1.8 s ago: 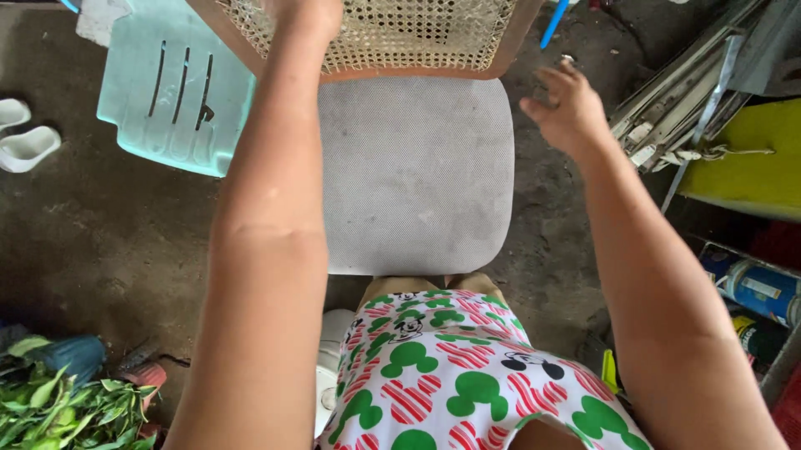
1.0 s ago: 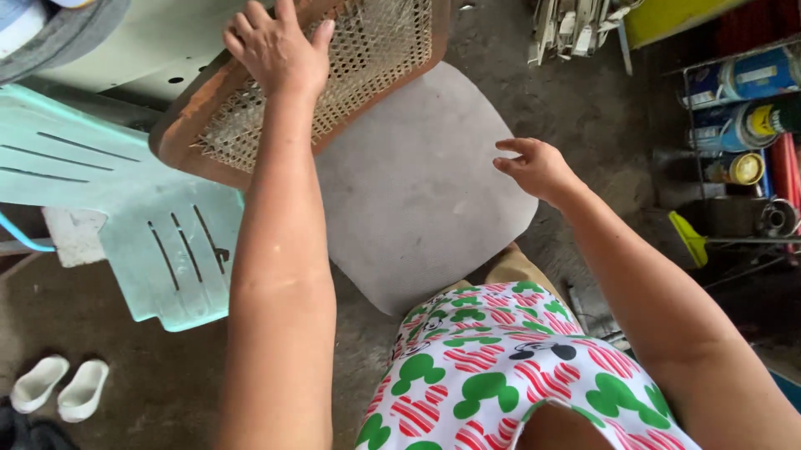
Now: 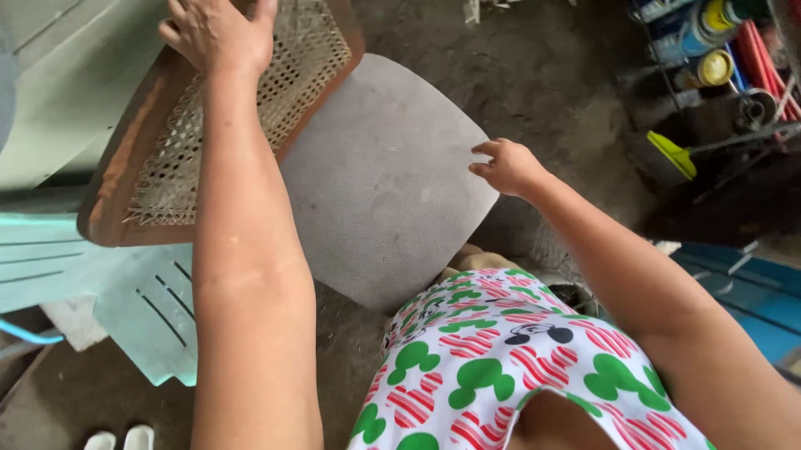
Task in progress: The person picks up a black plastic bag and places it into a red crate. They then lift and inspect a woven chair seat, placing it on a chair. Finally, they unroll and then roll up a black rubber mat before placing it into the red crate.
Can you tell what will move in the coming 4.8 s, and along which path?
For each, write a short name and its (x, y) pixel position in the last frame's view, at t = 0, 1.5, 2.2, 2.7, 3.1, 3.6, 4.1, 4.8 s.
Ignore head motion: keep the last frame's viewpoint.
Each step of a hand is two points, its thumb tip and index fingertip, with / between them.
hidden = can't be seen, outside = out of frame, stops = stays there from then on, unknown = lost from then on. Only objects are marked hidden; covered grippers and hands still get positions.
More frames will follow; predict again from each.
chair with gray seat and woven cane back: (325, 144) (322, 153) (320, 153) (321, 149) (308, 154) (305, 155) (274, 165) (287, 161)
left hand: outside outside (281, 8)/outside outside outside (264, 3)/outside (455, 65)/(460, 6) (600, 120)/(612, 78)
right hand: (472, 169)/(475, 152) (460, 211)/(462, 196) (436, 184)/(439, 171) (428, 189)/(431, 176) (423, 197)/(427, 185) (461, 200)/(463, 188) (491, 175)/(491, 160) (697, 143)/(694, 134)

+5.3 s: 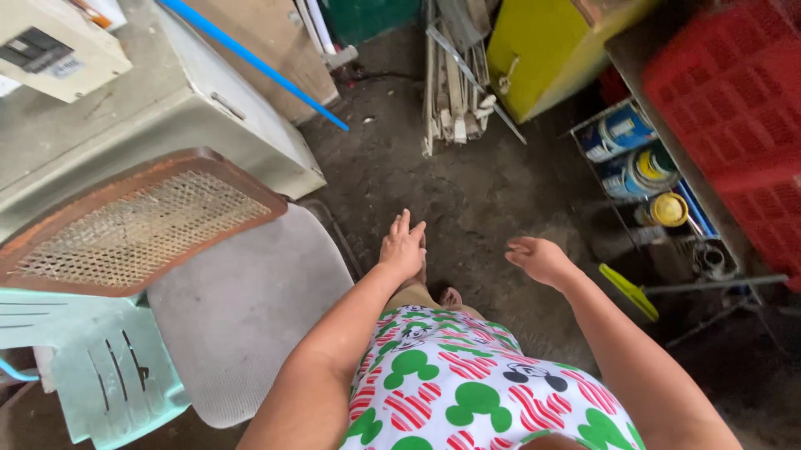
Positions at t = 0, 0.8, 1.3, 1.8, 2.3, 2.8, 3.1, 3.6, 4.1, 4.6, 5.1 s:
left hand: (422, 253)/(422, 223) (421, 143)/(423, 115) (438, 69)/(440, 42) (432, 50)/(435, 24) outside outside outside outside outside outside outside
right hand: (509, 257)/(513, 246) (463, 133)/(467, 127) (497, 48)/(496, 50) outside outside outside outside outside outside outside outside

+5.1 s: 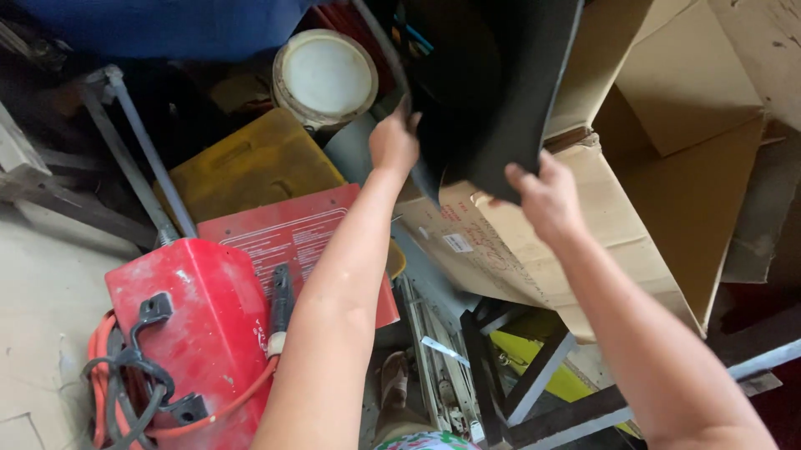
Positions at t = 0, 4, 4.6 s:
black rubber mat: (482, 81) outside outside
left hand: (415, 115)/(407, 95) outside outside
right hand: (509, 167)/(501, 159) outside outside

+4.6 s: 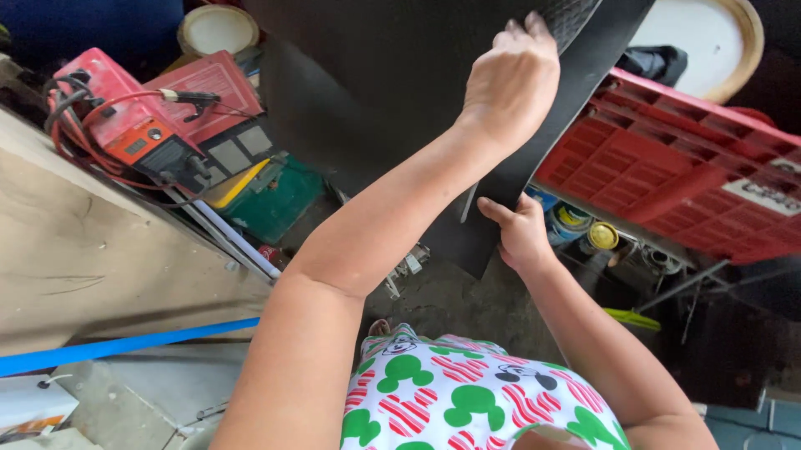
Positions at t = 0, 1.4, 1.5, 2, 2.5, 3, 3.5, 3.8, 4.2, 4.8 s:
black rubber mat: (419, 87) (460, 126) (455, 137) (472, 177) (452, 219) (449, 262) (483, 325) (549, 372) (597, 388) (623, 417)
left hand: (531, 55)/(531, 10) (577, 186)/(601, 62) (619, 184)/(607, 56) (629, 218)/(665, 152) (627, 351)/(653, 279) (645, 383)/(648, 326) (705, 447)/(696, 413) (717, 443)/(708, 431) outside/(692, 443) (641, 420)/(646, 411)
right hand: (482, 202)/(482, 185) (581, 214)/(582, 200) (570, 223)/(573, 206) (587, 282)/(581, 263) (587, 393)/(578, 376) (602, 414)/(586, 393) outside outside outside outside

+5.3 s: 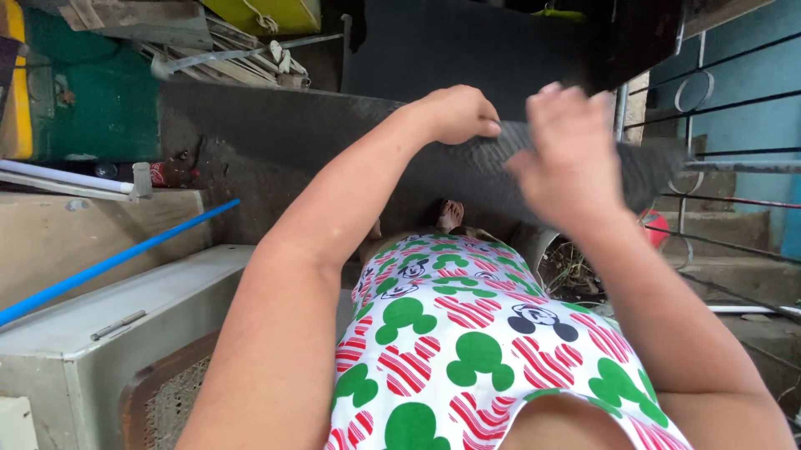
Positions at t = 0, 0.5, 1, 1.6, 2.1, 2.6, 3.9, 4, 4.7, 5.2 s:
black rubber mat: (444, 156) (443, 166) (398, 96) (447, 159) (451, 183) (454, 196) (448, 230) (446, 238) (443, 233) (449, 195)
left hand: (494, 132)/(493, 123) (486, 156)/(494, 151) (472, 151)/(488, 106) (456, 165)/(457, 125) (508, 137)/(473, 141) (472, 206)/(499, 138) (466, 223)/(453, 229) (463, 223)/(449, 237) (387, 275)/(422, 223) (407, 210)/(431, 198)
right hand: (517, 169)/(538, 103) (479, 228)/(497, 147) (484, 189)/(482, 144) (536, 184)/(523, 157) (494, 189)/(513, 125) (512, 165)/(508, 168) (473, 222)/(467, 202) (469, 224)/(463, 217) (462, 235)/(465, 243) (464, 225)/(471, 162)

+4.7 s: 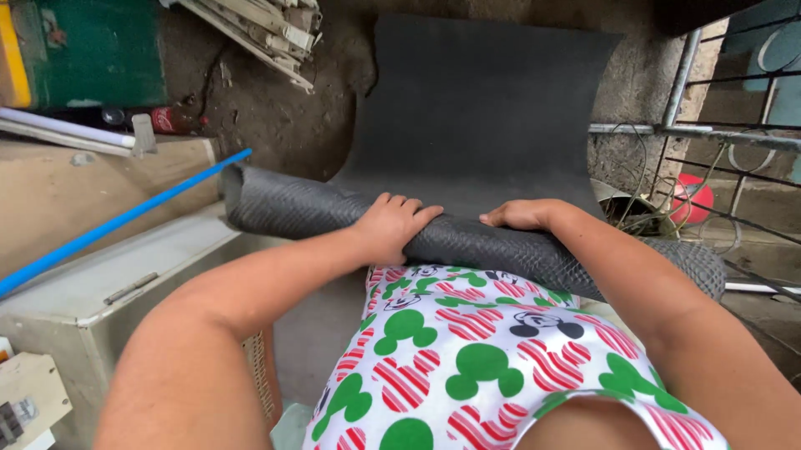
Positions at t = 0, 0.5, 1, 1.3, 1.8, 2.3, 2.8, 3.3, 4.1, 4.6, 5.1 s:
black rubber mat: (463, 219) (474, 186) (473, 220) (471, 229) (455, 224) (457, 162) (444, 189) (452, 233) (435, 216) (442, 153) (406, 154)
left hand: (399, 266)/(441, 212) (424, 203)/(453, 185) (454, 215)/(448, 186) (453, 204)/(445, 209) (456, 210)/(436, 214) (398, 119)/(381, 77) (404, 214)/(383, 137) (438, 194)/(430, 201) (436, 179)/(425, 182) (288, 122)/(251, 103) (308, 141)/(335, 118)
right hand: (485, 219)/(487, 226) (488, 225)/(504, 147) (473, 198)/(480, 204) (465, 207)/(472, 204) (470, 277)/(459, 205) (495, 170)/(499, 125) (504, 173)/(494, 166) (460, 211)/(469, 208) (446, 261)/(442, 198) (482, 167)/(487, 130) (487, 173)/(470, 150)

